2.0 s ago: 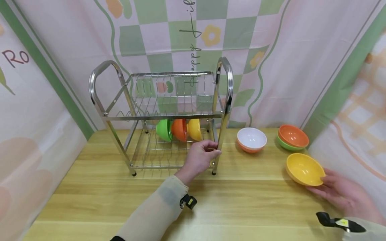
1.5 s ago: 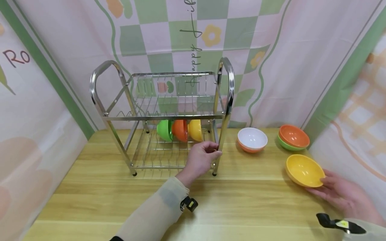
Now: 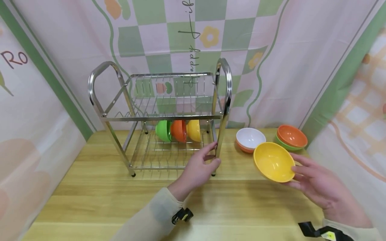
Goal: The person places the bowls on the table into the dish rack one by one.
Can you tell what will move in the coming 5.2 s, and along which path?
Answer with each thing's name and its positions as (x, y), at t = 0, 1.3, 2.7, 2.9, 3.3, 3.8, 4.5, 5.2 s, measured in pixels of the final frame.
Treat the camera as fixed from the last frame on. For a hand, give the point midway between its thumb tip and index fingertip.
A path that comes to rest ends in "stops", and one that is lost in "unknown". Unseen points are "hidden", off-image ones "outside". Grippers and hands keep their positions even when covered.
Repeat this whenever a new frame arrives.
yellow plastic bowl: (274, 162) (227, 173) (198, 168) (190, 164) (176, 155) (160, 144) (153, 138) (152, 131)
left hand: (228, 149) (222, 165) (194, 163) (187, 160) (171, 153) (157, 145) (161, 138) (167, 129)
right hand: (296, 161) (246, 165) (248, 140) (247, 133) (232, 125) (223, 133) stops

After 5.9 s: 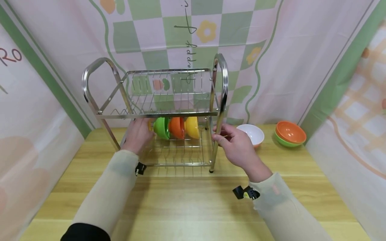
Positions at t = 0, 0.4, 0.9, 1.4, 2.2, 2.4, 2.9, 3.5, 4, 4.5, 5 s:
left hand: (162, 124) (161, 123) (160, 121) (156, 120) (162, 122) (166, 122) (174, 128) (217, 141) (227, 144) stops
right hand: (220, 134) (220, 134) (220, 134) (220, 134) (220, 134) (220, 134) (220, 134) (221, 135) (222, 137) (249, 120) (281, 120)

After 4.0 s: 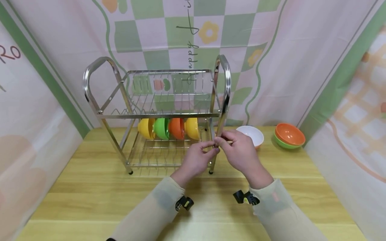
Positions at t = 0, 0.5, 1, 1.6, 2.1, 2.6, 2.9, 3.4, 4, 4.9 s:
white plastic bowl: (253, 135) (253, 135) (253, 135) (253, 135) (253, 135) (248, 136) (248, 135) (247, 135) (244, 137) (249, 130)
right hand: (222, 138) (250, 121) (282, 122) (279, 135) (276, 135) (270, 136) (270, 137) (270, 137) (270, 139) (275, 134)

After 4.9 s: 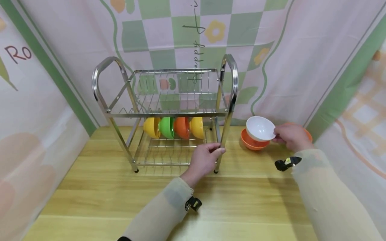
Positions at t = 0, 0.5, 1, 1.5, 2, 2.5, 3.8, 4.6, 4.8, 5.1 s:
white plastic bowl: (261, 129) (262, 133) (260, 142) (255, 152) (253, 159) (250, 164) (235, 170) (227, 171) (225, 172) (220, 171)
left hand: (233, 147) (232, 147) (233, 147) (233, 147) (233, 147) (233, 147) (221, 156) (218, 160) (216, 160) (212, 159)
right hand: (281, 133) (283, 134) (282, 142) (276, 150) (274, 155) (271, 159) (256, 164) (248, 166) (247, 166) (243, 164)

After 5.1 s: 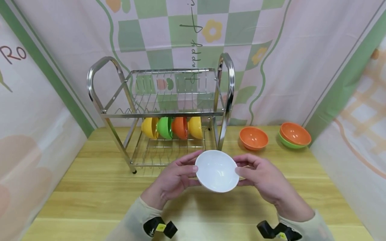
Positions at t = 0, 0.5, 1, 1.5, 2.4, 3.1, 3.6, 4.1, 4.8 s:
white plastic bowl: (217, 171) (193, 161) (184, 156) (178, 152) (177, 147) (185, 144) (190, 145) (192, 147) (195, 147)
left hand: (209, 159) (186, 149) (176, 147) (170, 145) (171, 141) (187, 136) (195, 138) (200, 139) (206, 140)
right hand: (242, 164) (248, 153) (244, 135) (232, 127) (228, 129) stops

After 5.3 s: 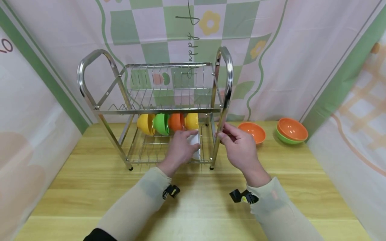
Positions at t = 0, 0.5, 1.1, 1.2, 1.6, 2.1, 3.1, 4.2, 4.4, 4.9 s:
left hand: (208, 139) (210, 139) (209, 139) (209, 139) (211, 137) (225, 140) (226, 144) stops
right hand: (226, 127) (226, 127) (225, 127) (225, 127) (226, 128) (226, 130) (243, 126) (282, 136) (279, 135) (276, 136)

